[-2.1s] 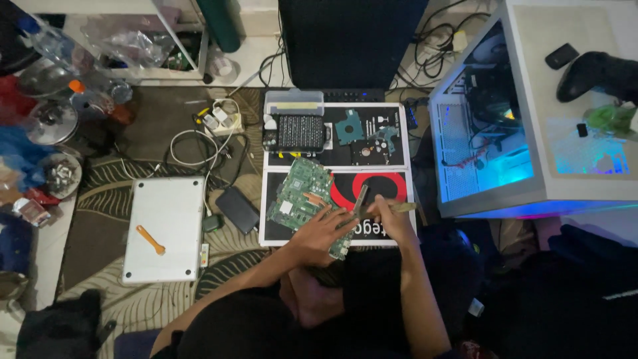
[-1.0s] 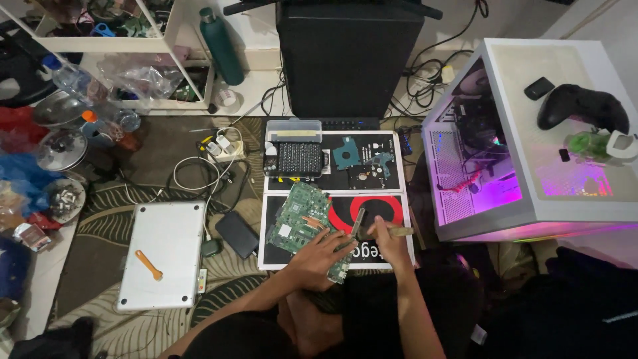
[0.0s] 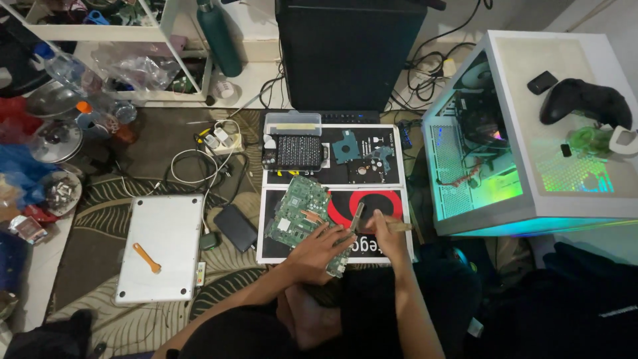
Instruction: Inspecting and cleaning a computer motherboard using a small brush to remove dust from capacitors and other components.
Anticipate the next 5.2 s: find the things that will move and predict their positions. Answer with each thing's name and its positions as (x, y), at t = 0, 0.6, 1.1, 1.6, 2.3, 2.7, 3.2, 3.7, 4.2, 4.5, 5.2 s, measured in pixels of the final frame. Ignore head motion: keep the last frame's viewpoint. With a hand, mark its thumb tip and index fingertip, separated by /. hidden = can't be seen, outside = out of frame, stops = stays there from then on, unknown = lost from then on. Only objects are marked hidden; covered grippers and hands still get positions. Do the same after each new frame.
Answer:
small wooden-handled brush: (392, 227) (391, 228) (391, 225) (390, 221) (394, 214) (388, 225) (383, 225) stops
right hand: (377, 212)/(367, 227) (376, 215)/(367, 226) (376, 212)/(368, 226) (377, 208)/(370, 217) (378, 202)/(371, 213) (370, 215)/(365, 228) (365, 216)/(361, 228) (368, 215)/(364, 227) (363, 215)/(358, 227) (365, 219)/(360, 233) (365, 212)/(358, 222)

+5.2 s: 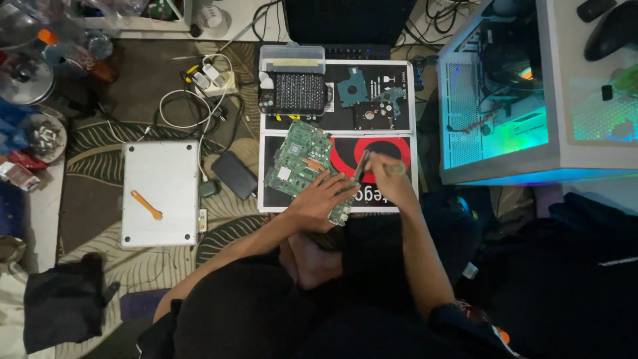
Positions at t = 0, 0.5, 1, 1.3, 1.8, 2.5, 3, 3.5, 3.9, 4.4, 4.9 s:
small wooden-handled brush: (391, 169) (396, 166) (393, 160) (396, 162) (396, 167) (432, 198) (483, 298) (516, 267) (402, 162) (403, 165) (401, 169)
left hand: (346, 237)/(358, 188) (347, 237)/(359, 189) (346, 237)/(358, 188) (345, 237)/(356, 189) (346, 232)/(359, 187) (338, 226)/(358, 186) (337, 224)/(358, 186) (328, 217)/(360, 187) (339, 225)/(362, 185) stops
right hand: (372, 158)/(363, 169) (382, 153)/(371, 167) (378, 147)/(370, 161) (381, 149)/(372, 163) (378, 157)/(371, 169) (405, 196)/(395, 208) (476, 315)/(446, 312) (458, 268)/(432, 258) (387, 145)/(376, 163) (390, 147)/(377, 162) (388, 153)/(375, 165)

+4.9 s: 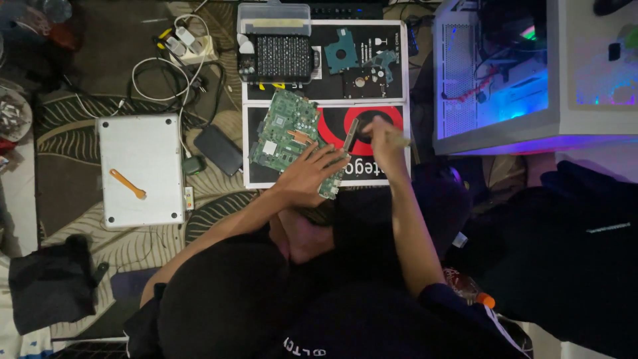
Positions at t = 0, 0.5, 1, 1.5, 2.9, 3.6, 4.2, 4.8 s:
green laptop motherboard: (296, 143) (296, 147) (304, 146) (311, 135) (321, 125) (328, 126) (338, 139) (346, 149)
small wooden-handled brush: (392, 138) (374, 175) (379, 165) (361, 172) (385, 160) (375, 171) (392, 173) (386, 160)
left hand: (327, 199)/(351, 159) (323, 204)/(328, 150) (332, 201)/(333, 147) (325, 186)/(325, 141) (314, 154)/(313, 156) (322, 127)/(299, 85) (312, 134)/(302, 105) (309, 142)/(300, 123)
right hand: (377, 121)/(364, 134) (354, 167)/(346, 168) (361, 150)/(352, 159) (339, 168)/(332, 174) (366, 147)/(357, 150) (354, 160)/(351, 155) (370, 162)/(366, 155) (370, 156)/(359, 152)

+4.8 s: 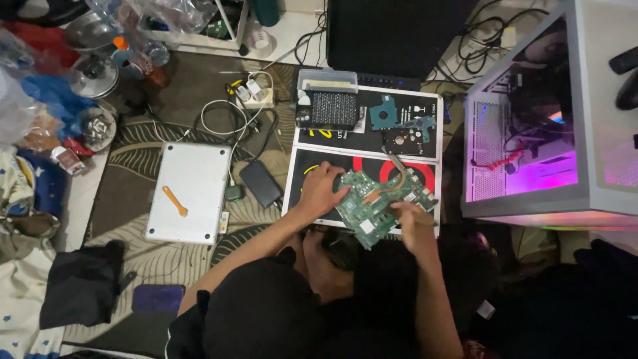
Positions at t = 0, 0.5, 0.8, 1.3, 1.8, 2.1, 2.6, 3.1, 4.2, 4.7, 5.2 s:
small wooden-handled brush: (418, 216) (390, 212) (379, 208) (385, 200) (385, 196) (379, 193) (386, 194) (386, 193) (377, 190) (374, 189) (368, 193)
left hand: (348, 190)/(342, 172) (345, 189)/(346, 178) (347, 197)/(350, 176) (352, 230)/(351, 178) (334, 226)/(349, 179) stops
right hand: (404, 210)/(392, 206) (376, 202)/(367, 201) (365, 205)/(354, 203) (371, 186)/(362, 186) (374, 184)/(363, 181) (367, 185)/(357, 183) (377, 179)/(366, 181) (373, 180)/(361, 180) (367, 181)/(356, 185) (364, 184)/(352, 184) (357, 190)/(346, 189)

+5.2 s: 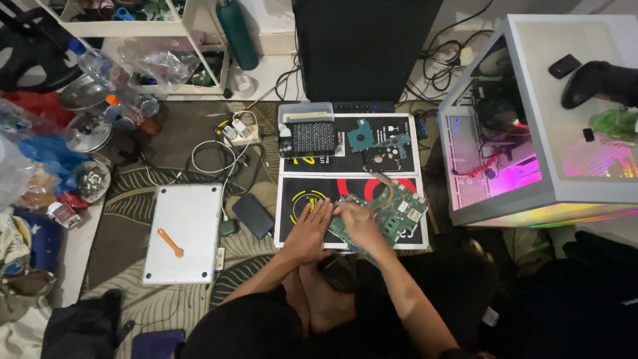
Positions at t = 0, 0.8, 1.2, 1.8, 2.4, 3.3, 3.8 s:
small wooden-handled brush: (357, 213) (364, 215) (363, 213) (361, 217) (364, 210) (365, 207) (360, 196)
left hand: (329, 253)/(331, 205) (328, 253)/(331, 205) (333, 251)/(335, 219) (331, 252)/(335, 227) stops
right hand: (346, 212)/(336, 212) (352, 203)/(341, 211) (348, 200)/(340, 210) (346, 204)/(338, 211) (352, 203)/(344, 217) (351, 196)/(343, 205) (339, 190)/(344, 202)

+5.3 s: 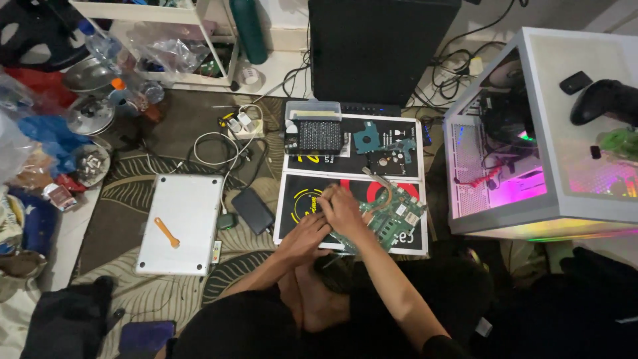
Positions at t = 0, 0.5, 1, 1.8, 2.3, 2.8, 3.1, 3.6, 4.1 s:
small wooden-handled brush: (330, 192) (323, 192) (319, 188) (318, 191) (315, 191) (312, 196) (319, 194) stops

